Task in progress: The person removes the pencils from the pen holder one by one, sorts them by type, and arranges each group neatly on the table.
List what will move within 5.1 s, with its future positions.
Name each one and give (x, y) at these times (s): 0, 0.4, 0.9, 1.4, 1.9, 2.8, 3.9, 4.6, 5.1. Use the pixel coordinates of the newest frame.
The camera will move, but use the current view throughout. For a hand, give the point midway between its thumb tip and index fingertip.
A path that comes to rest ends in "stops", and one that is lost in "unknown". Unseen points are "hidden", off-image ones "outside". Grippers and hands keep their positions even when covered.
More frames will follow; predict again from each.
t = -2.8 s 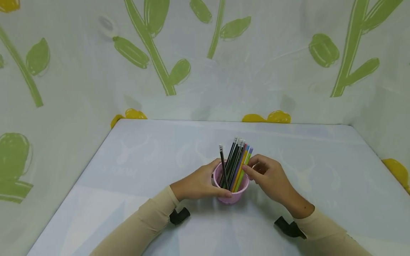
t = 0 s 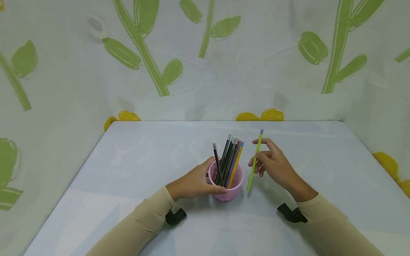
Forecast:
lime green pencil: (255, 160) (254, 163) (254, 165) (254, 170) (255, 175) stops
right hand: (253, 148) (252, 151) (251, 154) (252, 158) (250, 166) (248, 170) (241, 161) (236, 163) (236, 165)

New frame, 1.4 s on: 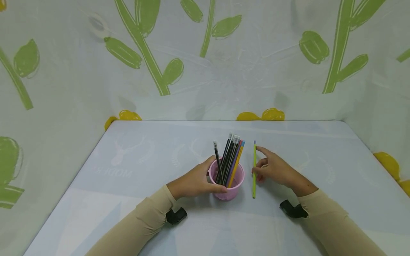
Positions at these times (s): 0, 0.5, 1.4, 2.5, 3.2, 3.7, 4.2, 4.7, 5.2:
orange pencil with blue eraser: (236, 165) (236, 165) (236, 165) (236, 165) (236, 165) (237, 165) (238, 165) (253, 154) (269, 147)
right hand: (253, 158) (251, 165) (249, 169) (242, 161) (237, 162) (237, 164) (239, 162) (255, 149) (271, 139)

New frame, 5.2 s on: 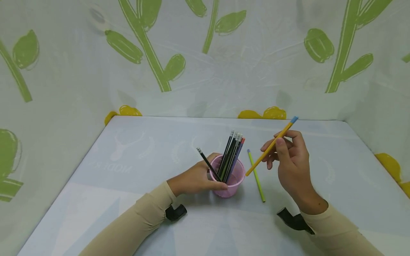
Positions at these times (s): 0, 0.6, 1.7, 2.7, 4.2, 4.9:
orange pencil with blue eraser: (272, 146) (267, 147) (263, 160) (261, 172) (258, 179) (256, 180)
right hand: (274, 138) (268, 136) (262, 144) (254, 159) (250, 165) (246, 165)

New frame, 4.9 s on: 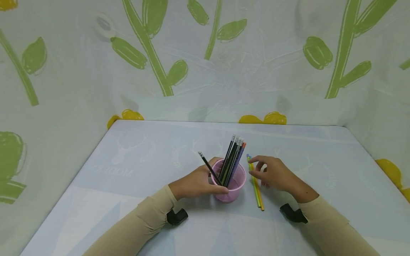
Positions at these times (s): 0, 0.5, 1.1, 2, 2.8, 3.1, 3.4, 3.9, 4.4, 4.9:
purple pencil with red eraser: (236, 165) (236, 165) (236, 165) (238, 165) (240, 165) (244, 162) (250, 158) (264, 151) (268, 151) (263, 157)
right hand: (247, 169) (243, 165) (239, 160) (237, 165) (241, 164) (246, 159) (253, 153) (267, 144) (269, 141) (260, 146)

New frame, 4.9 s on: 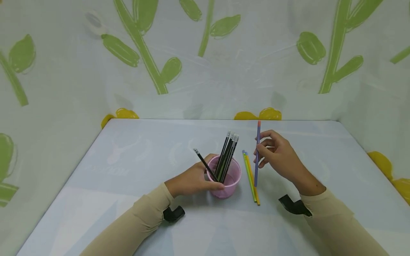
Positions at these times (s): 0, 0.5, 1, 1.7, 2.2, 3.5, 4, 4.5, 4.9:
purple pencil with red eraser: (258, 154) (258, 159) (257, 165) (254, 173) (254, 175) (257, 185) stops
right hand: (255, 142) (255, 147) (252, 151) (249, 157) (248, 160) (242, 160) (237, 158) (233, 159) (232, 160)

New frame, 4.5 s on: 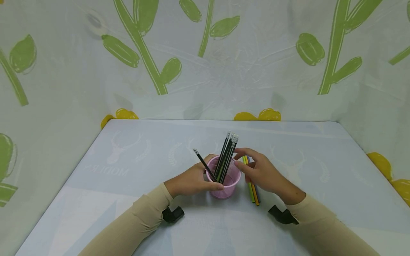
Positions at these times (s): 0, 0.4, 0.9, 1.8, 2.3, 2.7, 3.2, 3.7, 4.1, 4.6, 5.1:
orange pencil with blue eraser: hidden hidden (233, 161) (238, 164) (242, 162) (248, 156) (261, 149) (269, 147) (262, 153) (260, 158) (260, 163)
right hand: (232, 159) (231, 160) (233, 162) (237, 163) (242, 158) (250, 149) (264, 138) (269, 133) (258, 140) (255, 147) (255, 151)

